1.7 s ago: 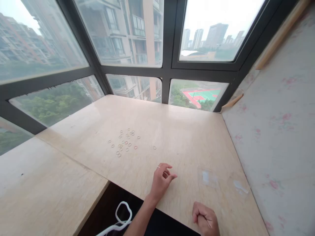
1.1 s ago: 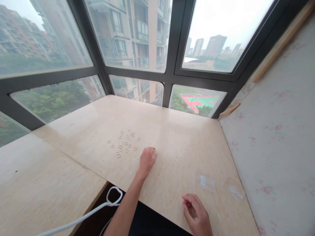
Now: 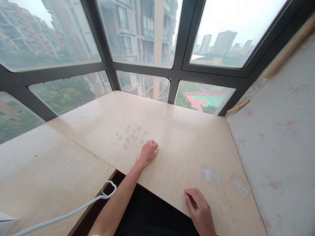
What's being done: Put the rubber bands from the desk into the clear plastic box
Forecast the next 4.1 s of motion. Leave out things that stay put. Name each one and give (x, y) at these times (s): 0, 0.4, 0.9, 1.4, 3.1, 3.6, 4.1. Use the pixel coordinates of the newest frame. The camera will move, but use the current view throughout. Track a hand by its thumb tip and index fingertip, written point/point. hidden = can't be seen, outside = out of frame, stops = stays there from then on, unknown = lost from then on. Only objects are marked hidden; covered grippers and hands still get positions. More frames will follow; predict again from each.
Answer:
pale green rubber band: (133, 143) (133, 143) (133, 143) (133, 143) (133, 143) (133, 145) (142, 147)
right hand: (187, 195)/(184, 195) (186, 195)/(183, 194) (186, 196)/(183, 193) (188, 196)/(183, 193) (151, 147)/(149, 146) (135, 146)/(133, 144) (144, 149)/(143, 149)

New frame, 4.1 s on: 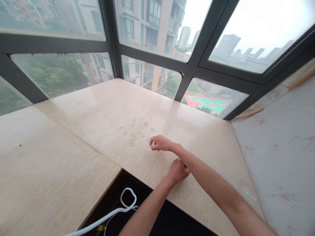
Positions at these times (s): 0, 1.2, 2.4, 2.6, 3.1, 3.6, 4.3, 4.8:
pale green rubber band: (151, 145) (225, 172) hidden hidden hidden hidden hidden hidden
green rubber band: (136, 132) (136, 132) (138, 130) (138, 129) (142, 127) (195, 151) hidden hidden
right hand: (153, 148)/(153, 148) (225, 173)/(223, 173) (199, 194)/(194, 194) (198, 194)/(194, 195) (199, 194)/(195, 196) (200, 192)/(195, 194) (200, 192)/(197, 193) (197, 176)/(194, 177)

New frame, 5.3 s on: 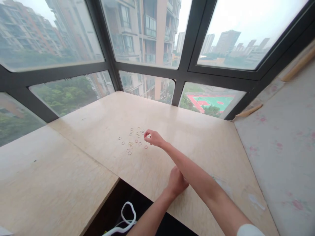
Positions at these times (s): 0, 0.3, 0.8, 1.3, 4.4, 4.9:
green rubber band: (137, 134) (138, 135) (148, 141) (194, 153) hidden hidden
green rubber band: (130, 134) (130, 134) (130, 134) (130, 134) (141, 134) (207, 162)
left hand: (189, 176)/(189, 178) (191, 173)/(189, 173) (185, 170)/(186, 173) (185, 169)/(188, 169) (140, 134)/(142, 132) (206, 163)/(208, 160)
right hand: (146, 139)/(144, 137) (136, 139)/(137, 136) (151, 144)/(148, 141) (195, 156)/(198, 153) (215, 210)/(210, 201) (219, 210)/(211, 200)

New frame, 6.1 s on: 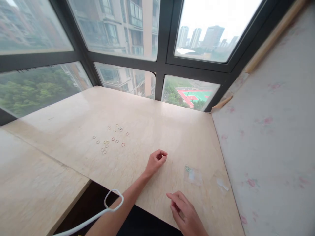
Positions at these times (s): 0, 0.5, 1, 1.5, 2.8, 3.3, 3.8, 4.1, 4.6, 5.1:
dark green rubber band: (121, 130) (121, 130) (121, 130) (122, 128) (152, 137) (194, 162) (192, 168) stops
left hand: (166, 157)/(166, 157) (165, 161)/(164, 166) (166, 162)/(163, 163) (166, 161)/(165, 163) (164, 159)/(167, 157) (164, 159)/(167, 158) stops
right hand: (174, 204)/(165, 195) (131, 137)/(126, 132) (118, 128)/(118, 125) (120, 128)/(122, 126) (151, 141)/(150, 134) (192, 162)/(191, 154) (193, 167)/(191, 160) stops

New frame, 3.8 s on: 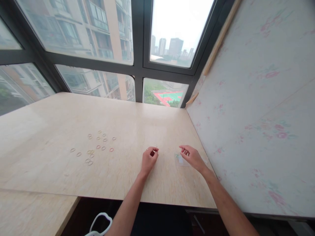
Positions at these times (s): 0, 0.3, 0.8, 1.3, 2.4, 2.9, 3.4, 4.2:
green rubber band: (104, 134) (104, 134) (104, 134) (104, 134) hidden (105, 134) (114, 133) (177, 149)
left hand: (156, 152)/(159, 151) (157, 152)/(159, 151) (157, 153)/(159, 152) (157, 153)/(159, 153) (104, 134)/(107, 132) (102, 137)/(106, 135) (114, 133)/(113, 132) (177, 148)/(177, 147)

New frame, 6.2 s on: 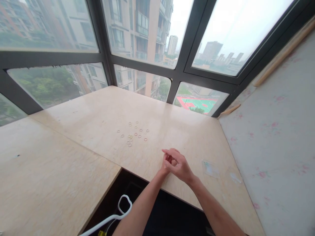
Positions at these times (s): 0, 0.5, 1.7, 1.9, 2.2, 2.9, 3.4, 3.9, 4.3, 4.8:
yellow rubber band: (129, 136) (129, 136) hidden hidden (130, 136) (127, 137) (132, 132) (183, 146) (219, 165) (219, 166)
right hand: (166, 160)/(161, 151) (141, 138)/(136, 129) (132, 132)/(126, 131) (133, 135)/(127, 135) (132, 136)/(128, 137) (128, 137)/(123, 136) (134, 133)/(128, 129) (183, 146)/(180, 140) (219, 163)/(216, 159) (221, 165)/(215, 159)

